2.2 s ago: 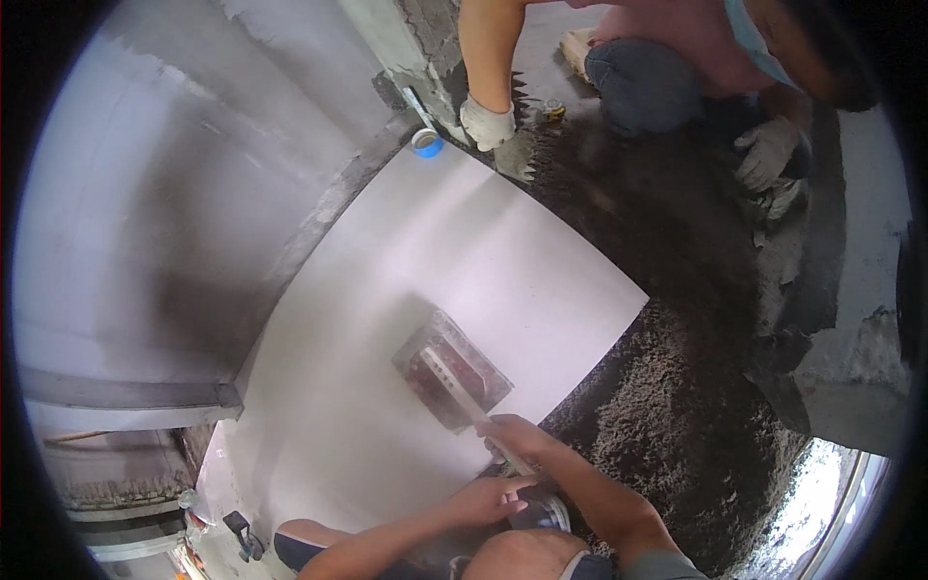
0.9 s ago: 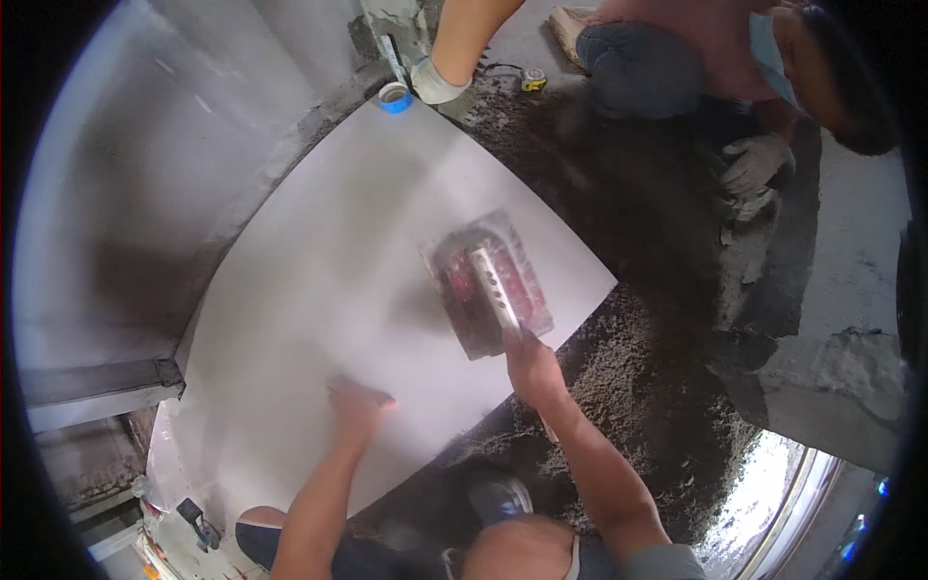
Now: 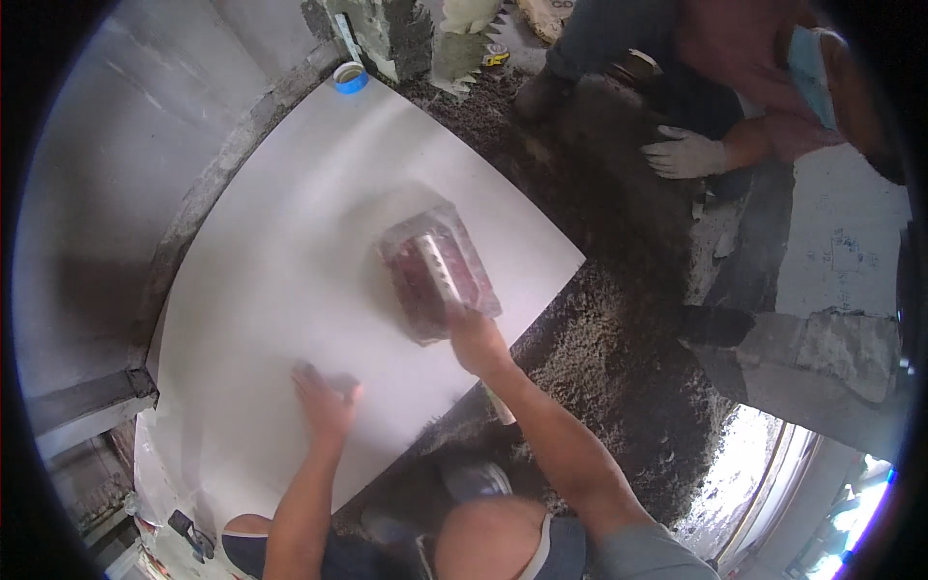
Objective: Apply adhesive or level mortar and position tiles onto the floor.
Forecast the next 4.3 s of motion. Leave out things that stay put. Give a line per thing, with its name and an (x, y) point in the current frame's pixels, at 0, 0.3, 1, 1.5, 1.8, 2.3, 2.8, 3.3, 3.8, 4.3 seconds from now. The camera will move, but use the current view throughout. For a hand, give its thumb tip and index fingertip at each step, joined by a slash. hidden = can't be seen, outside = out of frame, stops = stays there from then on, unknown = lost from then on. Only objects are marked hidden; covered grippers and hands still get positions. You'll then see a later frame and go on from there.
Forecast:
red tile beating paddle with white handle: (438, 273) (324, 256) (308, 255) (308, 255) (308, 255) (308, 255) (277, 211) (270, 133) (317, 118) (342, 141)
ruler gauge with blue round base: (349, 75) (349, 75) (336, 92) (474, 259) (441, 296) stops
left hand: (355, 388)/(306, 367) (318, 348)/(286, 358) (331, 351)/(296, 361) (318, 339)/(284, 349) (316, 341)/(283, 355) (326, 371)/(284, 360) (306, 376)/(271, 381) (314, 377)/(271, 379) (310, 375)/(273, 380) (313, 369)/(276, 372)
right hand: (447, 321)/(456, 311) (359, 264)/(378, 271) (344, 105)/(352, 94) (537, 277)/(541, 272) (526, 330)/(534, 323) (435, 299)/(435, 296) (316, 246)/(348, 274) (300, 164)/(331, 195) (333, 151)/(358, 182) (357, 146)/(379, 170)

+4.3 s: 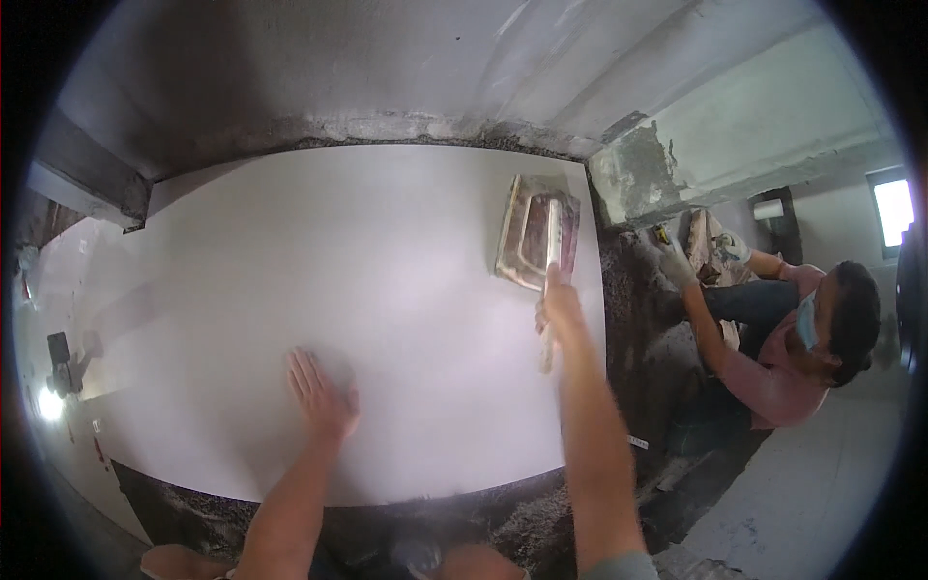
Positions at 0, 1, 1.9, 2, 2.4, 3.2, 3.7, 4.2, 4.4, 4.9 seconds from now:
red tile beating paddle with white handle: (539, 235) (506, 213) (400, 226) (382, 239) (368, 252) (356, 307) (276, 327) (227, 326) (284, 338) (220, 371)
left hand: (350, 380)/(310, 352) (350, 386)/(308, 357) (360, 382)/(316, 352) (366, 381)/(322, 350) (362, 381)/(320, 351) (212, 389)/(174, 362) (205, 394)/(167, 372) (172, 446)/(150, 452) (172, 427)/(153, 436) (169, 441)/(152, 452)
right hand: (556, 262)/(548, 290) (518, 282)/(508, 323) (417, 291)/(423, 319) (402, 271)/(413, 314) (400, 269)/(412, 315) (384, 350)/(406, 381) (307, 353)/(332, 395) (251, 378)/(283, 412) (305, 386)/(334, 403) (238, 404)/(262, 429)

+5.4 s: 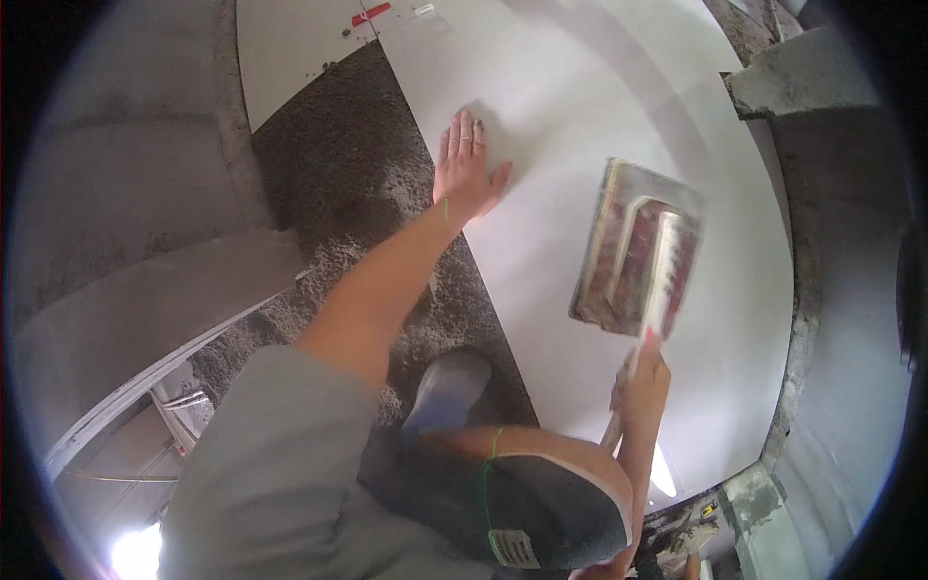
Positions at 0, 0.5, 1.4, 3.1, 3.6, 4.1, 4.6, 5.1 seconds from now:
red tile beating paddle with white handle: (639, 254) (693, 229) (718, 137) (528, 12) outside (541, 62) (595, 52) (554, 43)
left hand: (506, 164)/(474, 120) (509, 157)/(474, 116) (527, 151)/(489, 109) (532, 148)/(496, 113) (514, 150)/(488, 121) (484, 93)/(452, 69) (464, 53)/(426, 31) (459, 43)/(429, 23)
right hand: (653, 337)/(627, 370) (668, 330)/(656, 349) (711, 206)/(688, 242) (589, 43)/(604, 88) (564, 28)/(582, 72) (595, 105)/(608, 150) (658, 159)/(647, 203) (611, 147)/(609, 197)

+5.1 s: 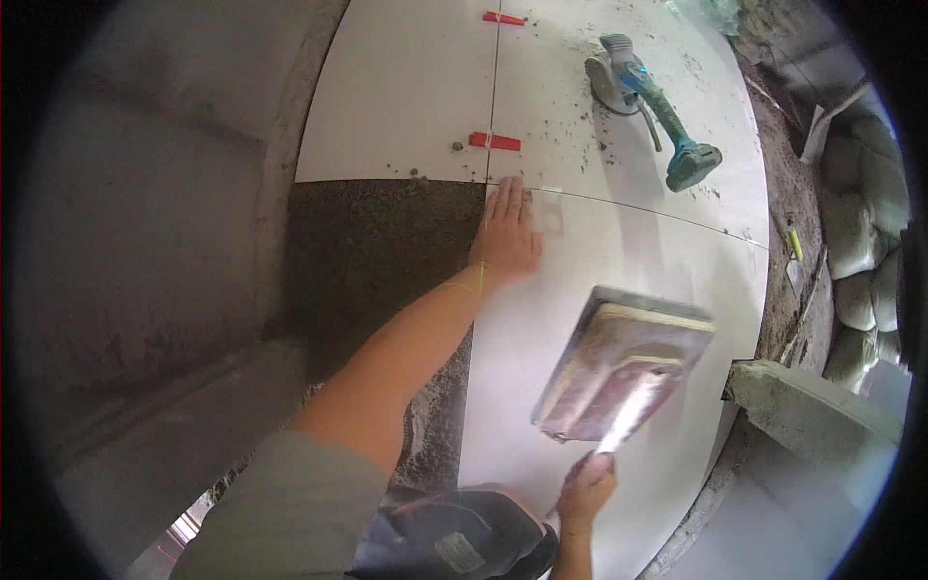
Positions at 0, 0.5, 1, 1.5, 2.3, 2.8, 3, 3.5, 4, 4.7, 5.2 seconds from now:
red tile beating paddle with white handle: (624, 374) (593, 360) (677, 334) (737, 313) (694, 327) (667, 337) (667, 337) (667, 337) (682, 436) (677, 469) (645, 450)
left hand: (536, 233)/(522, 189) (542, 236)/(528, 191) (523, 233)/(514, 190) (518, 233)/(508, 190) (530, 220)/(504, 184) (512, 234)/(488, 198) (516, 234)/(490, 197) (514, 229)/(490, 191) (523, 213)/(494, 180) (513, 207)/(486, 174) (529, 224)/(502, 189)
right hand: (602, 454)/(578, 468) (586, 413)/(576, 432) (676, 370)/(647, 395) (741, 353)/(710, 369) (675, 364)/(651, 389) (733, 261)/(748, 249) (729, 264)/(748, 252) (690, 376)/(683, 379) (648, 484)/(619, 481) (666, 503)/(637, 500) (631, 478)/(602, 477)

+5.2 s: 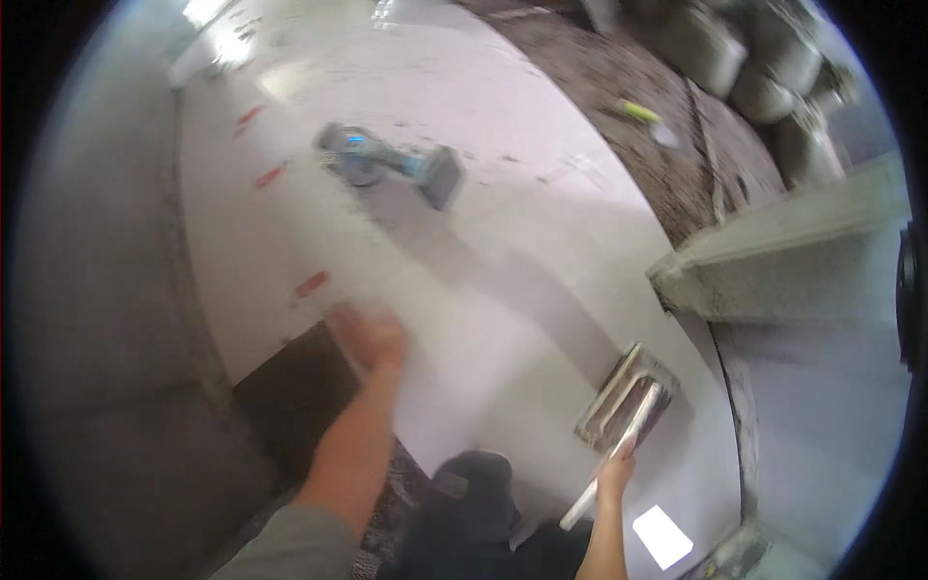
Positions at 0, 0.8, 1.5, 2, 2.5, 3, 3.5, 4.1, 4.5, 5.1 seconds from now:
red tile beating paddle with white handle: (628, 403) (514, 119) (473, 100) stops
blue and gray cordless tile vibrator: (387, 159) (387, 159) (583, 364) (616, 402) (593, 429) (585, 403) (574, 381) (553, 370) (534, 361) (505, 353)
left hand: (381, 309)/(344, 302) (405, 307)/(360, 301) (384, 312)/(342, 306) (596, 328)/(584, 343) (564, 392)/(556, 404) (550, 370)/(543, 383) (531, 355)/(525, 368) (510, 350)/(507, 363) (490, 343)/(490, 356) (465, 343)/(469, 356)
right hand: (630, 436)/(607, 448) (526, 128)/(553, 137) (597, 396)/(608, 380) (616, 414)/(628, 406) (590, 443)/(602, 448) (583, 423)/(597, 426) (570, 399)/(587, 401) (550, 388)/(573, 393) (534, 381)/(560, 384) (507, 368)/(539, 367)

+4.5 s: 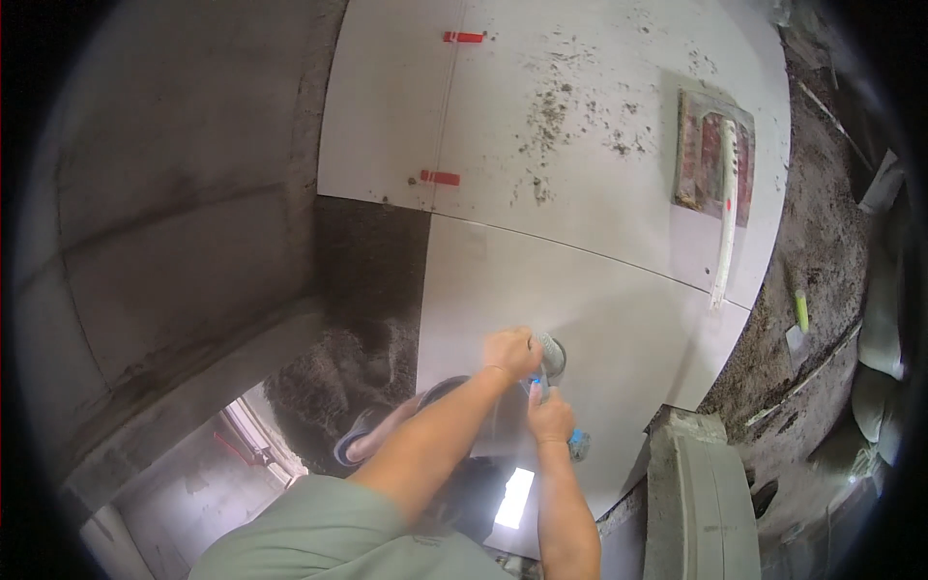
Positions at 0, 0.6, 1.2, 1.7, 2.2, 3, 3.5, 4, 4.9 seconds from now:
blue and gray cordless tile vibrator: (544, 383) (539, 363) (537, 334) (534, 316) (528, 302) (550, 415) (609, 388) (669, 368) (552, 423)
left hand: (534, 340)/(526, 345) (520, 321)/(516, 326) (507, 288)/(503, 295) (505, 267)/(500, 274) (508, 255)/(504, 260) (570, 381)/(558, 380) (651, 354)/(636, 352) (721, 343)/(708, 333) (654, 307)/(677, 273)
right hand: (534, 386)/(547, 398) (527, 366)/(546, 379) (525, 337)/(546, 350) (522, 316)/(545, 332) (514, 309)/(535, 322) (548, 417)/(544, 435) (605, 388)/(593, 407) (691, 373)/(663, 378) (556, 432)/(549, 427)

